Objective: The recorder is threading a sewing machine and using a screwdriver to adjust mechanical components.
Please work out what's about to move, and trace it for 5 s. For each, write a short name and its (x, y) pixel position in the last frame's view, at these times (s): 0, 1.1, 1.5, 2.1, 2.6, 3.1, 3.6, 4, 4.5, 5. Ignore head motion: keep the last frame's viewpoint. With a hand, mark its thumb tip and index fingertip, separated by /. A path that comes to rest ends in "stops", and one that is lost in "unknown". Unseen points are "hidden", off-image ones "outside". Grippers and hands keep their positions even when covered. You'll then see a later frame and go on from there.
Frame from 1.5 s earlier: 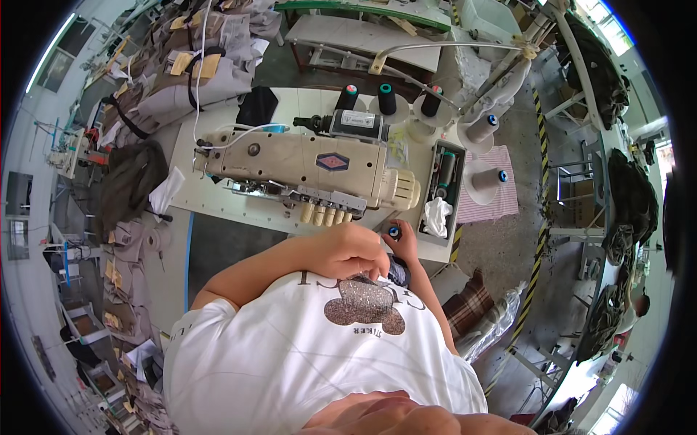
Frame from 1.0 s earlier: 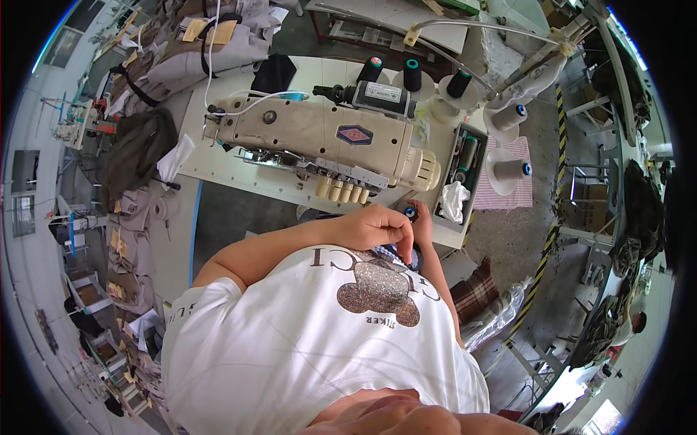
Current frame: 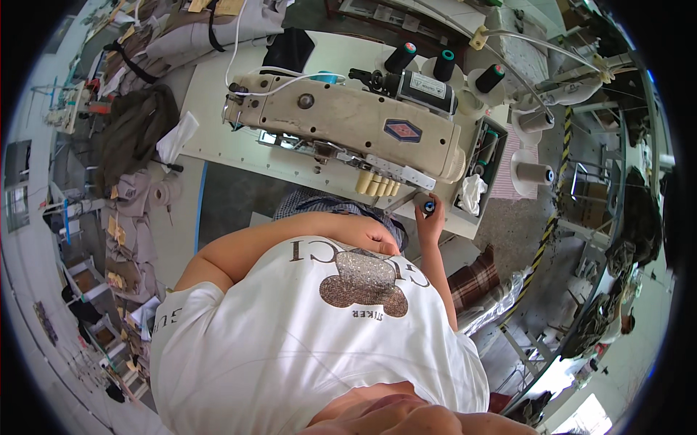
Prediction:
grey thread cone with blue tip: (428, 206) (340, 232) (327, 202) (387, 239) (433, 205) stops
left hand: (394, 255)/(394, 259) (240, 232)/(259, 237) (228, 210)/(253, 214) (283, 228)/(302, 231) (395, 248)/(396, 245) (406, 248)/(405, 242) (406, 244)/(409, 238) (400, 239)/(401, 234) (419, 229)/(423, 224) (379, 193)/(385, 193)
right hand: (420, 204)/(432, 194) (330, 228)/(347, 224) (318, 203)/(334, 192) (378, 232)/(396, 231) (426, 208)/(442, 197) (424, 210)/(441, 194) (529, 119)/(548, 130) (531, 106)/(545, 112) (534, 105)/(549, 115) (476, 168)/(479, 159)

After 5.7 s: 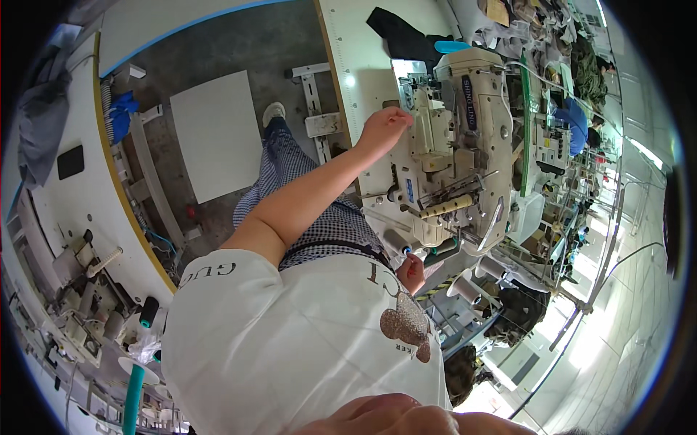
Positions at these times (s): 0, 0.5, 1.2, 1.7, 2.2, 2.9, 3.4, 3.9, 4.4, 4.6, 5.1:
left hand: (404, 123)/(409, 123) (409, 95)/(410, 82) (421, 95)/(412, 67) (420, 94)/(414, 66) (417, 91)/(414, 63) (417, 88)/(420, 62) (413, 73)/(414, 48) (417, 55)/(418, 34) (470, 16)/(478, 11) (516, 37)/(519, 42) (544, 156)/(533, 157)
right hand: (408, 259)/(407, 255) (404, 259)/(403, 256) (402, 263)/(402, 260) (400, 263)/(401, 259) (397, 261)/(398, 257) (395, 260)/(395, 256) (393, 258)/(392, 255) (389, 256)/(387, 254) (387, 253)/(385, 250) stops

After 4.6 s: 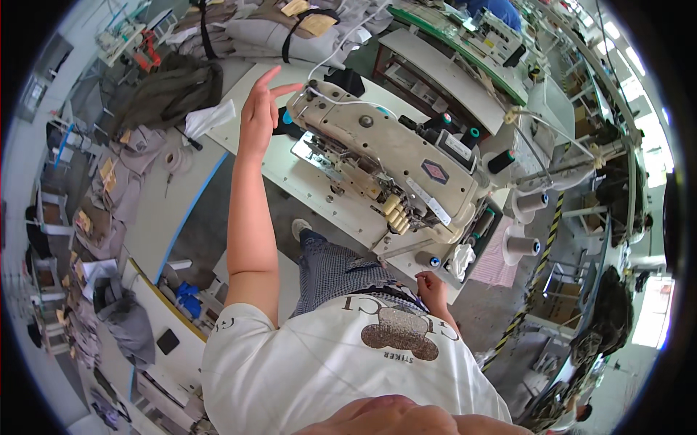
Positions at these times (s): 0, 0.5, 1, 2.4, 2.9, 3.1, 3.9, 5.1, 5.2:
grey thread cone with blue tip: (428, 259) (428, 259) (428, 259) (448, 114) (438, 128) stops
black thread cone with green and red tip: (438, 123) (438, 123) (438, 123) (424, 82) (419, 96) (417, 102) (424, 96) (444, 91) (453, 97)
left hand: (264, 84)/(282, 71) (404, 94)/(405, 104) (409, 85)/(409, 86) (422, 90)/(421, 77) (421, 105)/(426, 94) (419, 112)/(426, 102) (426, 102)/(432, 105) (446, 85)/(444, 88) (455, 85)/(454, 91)
right hand: (420, 278)/(418, 276) (418, 277)/(416, 276) (425, 273)/(444, 260) (451, 120)/(460, 104) (447, 107)/(442, 96) (440, 92)/(434, 85) (477, 76)/(472, 78) (458, 100)/(465, 94) (460, 105)/(470, 99)

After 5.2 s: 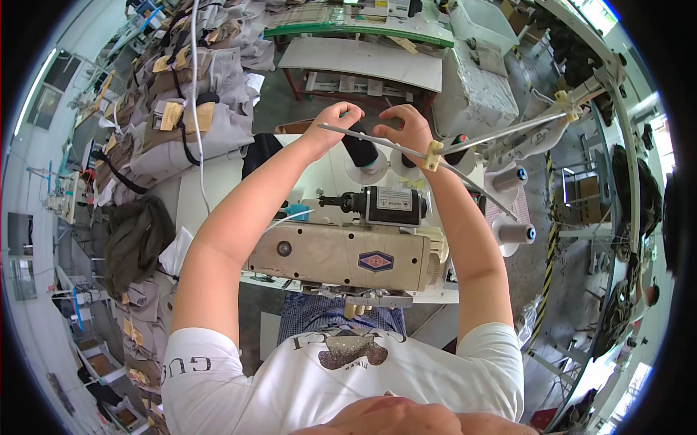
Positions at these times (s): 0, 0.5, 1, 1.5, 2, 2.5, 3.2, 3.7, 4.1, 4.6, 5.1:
grey thread cone with blue tip: (374, 167) (374, 167) (374, 167) (374, 167) (374, 167) (365, 152) (371, 134) (360, 131) (366, 129) (378, 127) (377, 145)
black thread cone with green and red tip: (358, 144) (442, 161) (452, 175) (467, 229) hidden hidden (444, 238) stops
left hand: (358, 110)/(362, 115) (397, 119)/(403, 105) (414, 115)/(420, 121) (359, 110)/(363, 115) (362, 113)/(365, 116) (346, 119)/(350, 124) (352, 129)/(355, 128) (344, 116)/(347, 120) (351, 124)/(351, 118) (346, 117)/(345, 119) (363, 139)/(358, 139)
right hand: (376, 133)/(384, 114) (433, 172)/(439, 143) (438, 189)/(444, 159) (457, 237)/(474, 232) (416, 173)/(415, 165) (376, 156)/(369, 141) (386, 113)/(393, 116) (381, 132)/(375, 105) (386, 130)/(380, 105) (393, 120)/(394, 105) (369, 139)/(390, 131)

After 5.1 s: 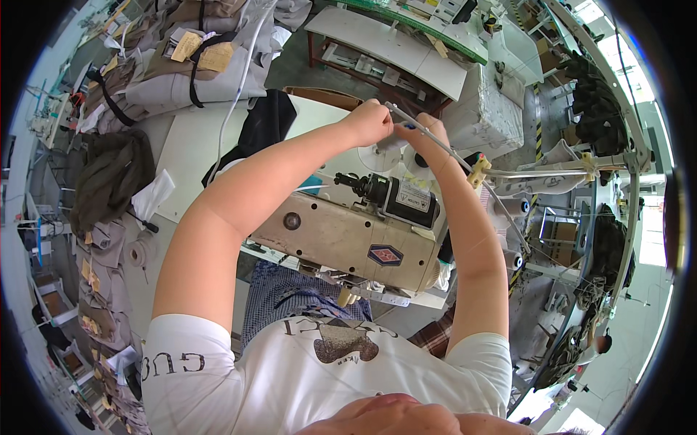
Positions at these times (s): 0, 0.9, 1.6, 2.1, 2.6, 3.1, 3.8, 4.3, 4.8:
grey thread cone with blue tip: (399, 136) (385, 144) stops
left hand: (391, 126)/(385, 125) (370, 109)/(373, 115) (354, 106)/(363, 123) (344, 127)/(354, 126) (382, 96)/(392, 74) (382, 91)/(391, 82) (391, 78)/(392, 80) (362, 60)/(361, 64) (317, 53)/(321, 53)
right hand: (394, 128)/(415, 127) (391, 129)/(390, 127) (363, 123)/(360, 117) (369, 116)/(369, 117) (387, 86)/(386, 85) (400, 87)/(398, 91) (406, 85)/(406, 89) (410, 88)/(412, 88) (419, 89)/(420, 89)

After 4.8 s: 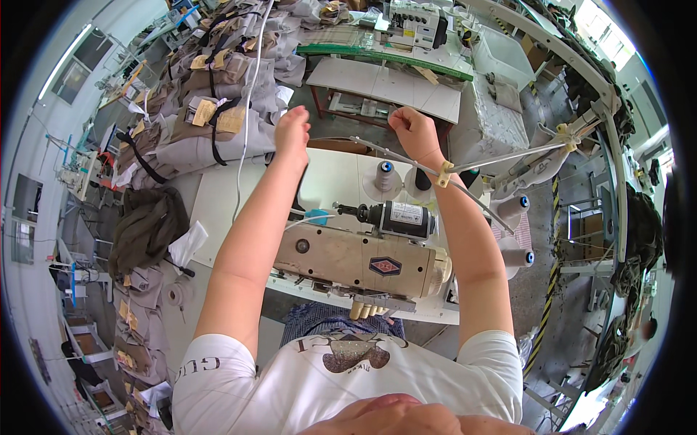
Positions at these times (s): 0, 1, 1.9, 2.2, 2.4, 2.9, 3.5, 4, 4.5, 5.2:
red-handled thread snips: hidden hidden hidden hidden hidden (466, 211) (406, 183) (395, 180) (398, 183) (450, 190)
left hand: (307, 108)/(310, 107) (345, 128)/(346, 129) (331, 141)/(331, 142) (340, 145)/(340, 146) (345, 148)/(344, 150) (343, 145)/(342, 150) (361, 140)/(360, 144) (361, 143)/(362, 147) (365, 144)/(366, 148) (327, 131)/(313, 111)
right hand: (394, 120)/(396, 119) (463, 221)/(459, 207) (457, 279)/(457, 275) (463, 229)/(461, 226) (464, 225)/(464, 227) (469, 212)/(470, 214) (382, 144)/(380, 161) (370, 143)/(369, 158) (372, 146)/(370, 159) (436, 164)/(437, 172)

